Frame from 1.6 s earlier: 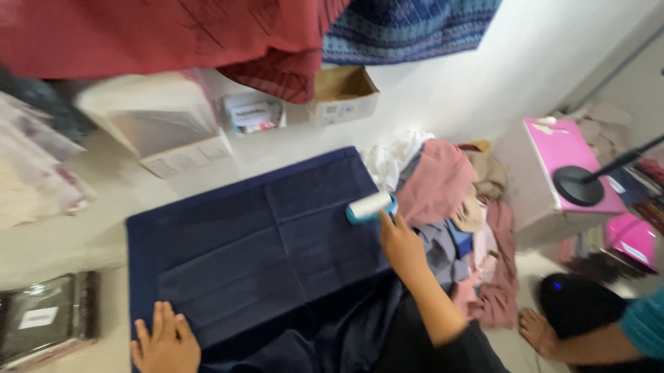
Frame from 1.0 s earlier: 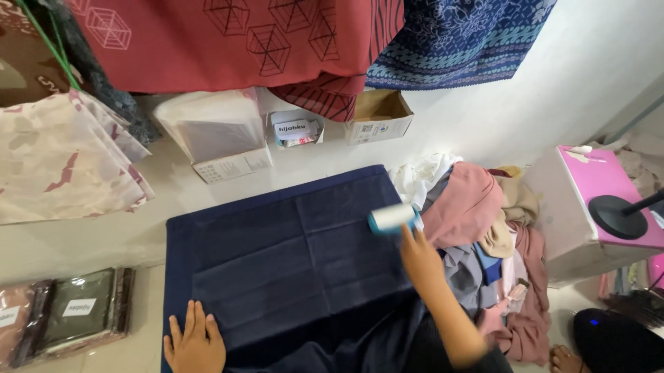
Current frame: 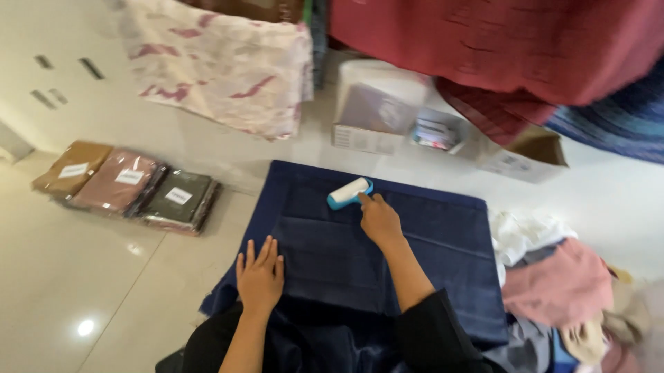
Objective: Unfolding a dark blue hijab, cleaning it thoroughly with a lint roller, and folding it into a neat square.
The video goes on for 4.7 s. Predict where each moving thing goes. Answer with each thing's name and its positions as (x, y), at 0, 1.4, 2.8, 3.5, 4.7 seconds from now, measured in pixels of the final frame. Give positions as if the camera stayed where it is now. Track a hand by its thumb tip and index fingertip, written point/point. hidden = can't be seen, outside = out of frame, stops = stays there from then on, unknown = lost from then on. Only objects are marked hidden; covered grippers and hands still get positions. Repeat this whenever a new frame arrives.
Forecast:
blue and white lint roller: (351, 194) (281, 196) (390, 279) (460, 216) (482, 219)
right hand: (366, 211)/(362, 195) (302, 216)/(295, 196) (424, 307)/(404, 278) (464, 240)/(472, 222) (496, 245)/(502, 225)

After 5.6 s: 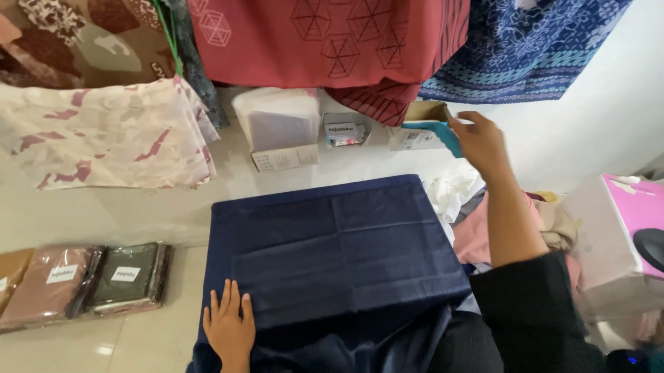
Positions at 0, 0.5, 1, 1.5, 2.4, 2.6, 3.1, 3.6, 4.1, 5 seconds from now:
dark blue hijab: (340, 282) (349, 283) (348, 288) (345, 286) (351, 290) (350, 296) (342, 258) (335, 260) (331, 265) (340, 263)
left hand: (246, 297)/(233, 284) (240, 320)/(232, 336) (250, 337)/(239, 341) (248, 339)/(240, 346) (229, 333)/(227, 332) (215, 302)/(218, 304) (207, 196)/(207, 199) (233, 196)/(228, 200) (215, 203)/(206, 203) (249, 330)/(240, 333)
right hand: (457, 125)/(458, 118) (483, 277)/(481, 284) (461, 298)/(467, 288) (461, 302)/(468, 302) (481, 290)/(484, 293) (491, 250)/(494, 258) (449, 164)/(449, 169) (416, 174)/(421, 179) (432, 182)/(435, 179) (449, 295)/(452, 298)

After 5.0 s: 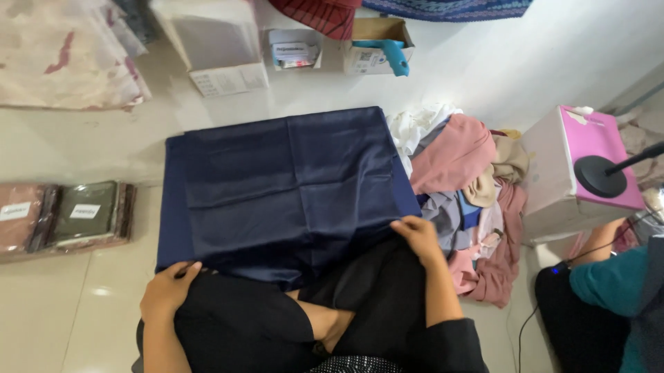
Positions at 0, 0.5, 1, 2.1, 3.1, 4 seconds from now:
blue and white lint roller: (387, 50) (387, 50) (387, 50) (387, 50) (387, 50) (369, 24)
left hand: (197, 265)/(191, 269) (190, 265)/(180, 264) (193, 267)/(192, 271) (178, 264)/(184, 267) (174, 262)/(168, 267) (155, 262)/(145, 259)
right hand: (397, 224)/(400, 228) (414, 216)/(414, 219) (404, 221)/(410, 221) (418, 222)/(416, 220) (415, 219)/(417, 219) (391, 36)/(395, 31)

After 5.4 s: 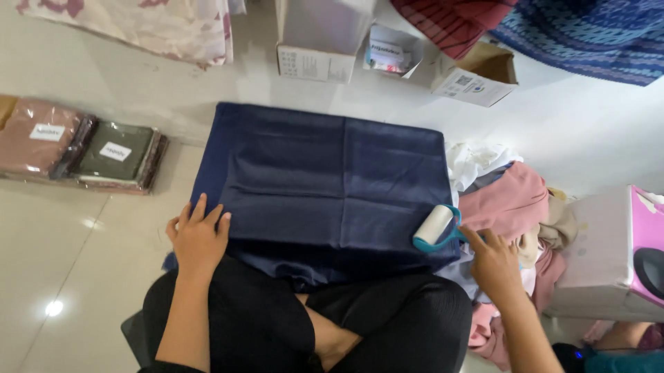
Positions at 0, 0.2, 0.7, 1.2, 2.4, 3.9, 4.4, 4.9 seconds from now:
blue and white lint roller: (438, 229) (388, 223) (335, 134) (368, 246) (416, 200) (431, 141) (489, 90) (494, 82)
left hand: (229, 215)/(223, 203) (265, 198)/(256, 177) (267, 192)/(256, 168) (269, 192)/(258, 168) (269, 194)/(258, 171) (266, 196)/(255, 174) (262, 189)/(246, 162) (199, 209)/(192, 193)
right hand: (478, 259)/(460, 231) (414, 247)/(412, 224) (337, 155)/(344, 140) (382, 277)/(384, 250) (419, 226)/(428, 206) (436, 160)/(442, 145) (511, 135)/(518, 108) (527, 69)/(509, 73)

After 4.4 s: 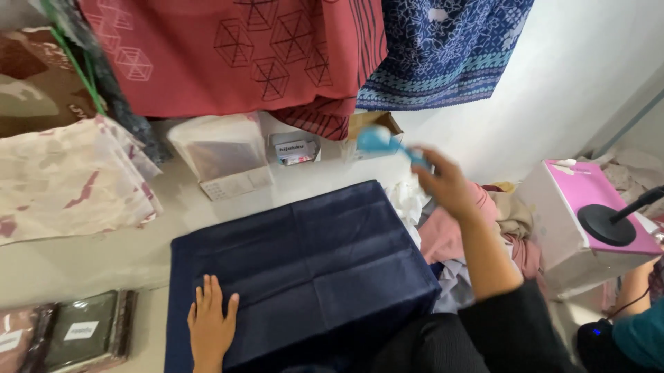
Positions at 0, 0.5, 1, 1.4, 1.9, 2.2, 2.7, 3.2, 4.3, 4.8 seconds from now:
dark blue hijab: (309, 280) (309, 280) (309, 280) (316, 280) (323, 276) (320, 277) (318, 280) (321, 293) (314, 271) (305, 269)
left hand: (235, 299)/(212, 280) (174, 351)/(164, 338) (224, 372)/outside outside outside outside outside (175, 341)/(176, 345) (201, 232)/(195, 234) (169, 287)/(160, 278)
right hand: (413, 173)/(408, 151) (398, 123)/(390, 126) (456, 282)/(452, 277) (436, 294)/(442, 284) (439, 302)/(441, 300) (434, 302)/(434, 290) (433, 305)/(445, 306) (449, 246)/(449, 253) (386, 186)/(391, 190) (414, 137)/(412, 138)

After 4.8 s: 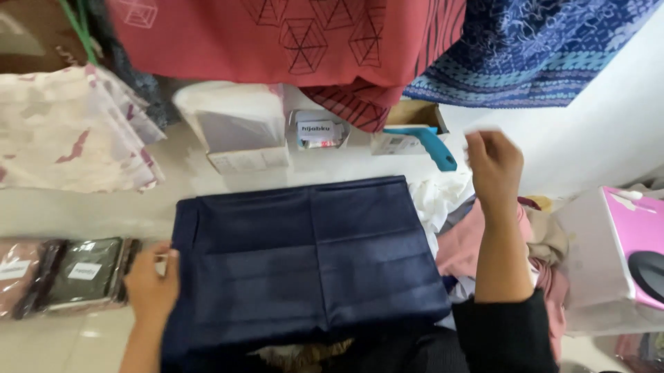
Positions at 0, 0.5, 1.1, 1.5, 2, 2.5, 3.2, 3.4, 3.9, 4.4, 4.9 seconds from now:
blue and white lint roller: (423, 138) (428, 109) (247, 306) (394, 293) (339, 247) (342, 239) (373, 199) (369, 197) (439, 295) (400, 179) (448, 296)
left hand: (174, 254)/(167, 244) (226, 290)/(215, 270) (223, 292)/(218, 272) (228, 294)/(223, 272) (229, 296)/(219, 273) (233, 293)/(224, 271) (232, 295)/(227, 273) (227, 293)/(222, 273) (232, 290)/(227, 270) (230, 294)/(220, 272) (236, 291)/(225, 270)
right hand: (469, 141)/(465, 141) (438, 145)/(447, 125) (277, 305)/(265, 299) (425, 311)/(407, 296) (354, 276)/(351, 254) (351, 266)/(352, 245) (377, 221)/(379, 206) (374, 219)/(376, 204) (449, 332)/(448, 307) (406, 198)/(408, 182) (464, 334)/(465, 304)

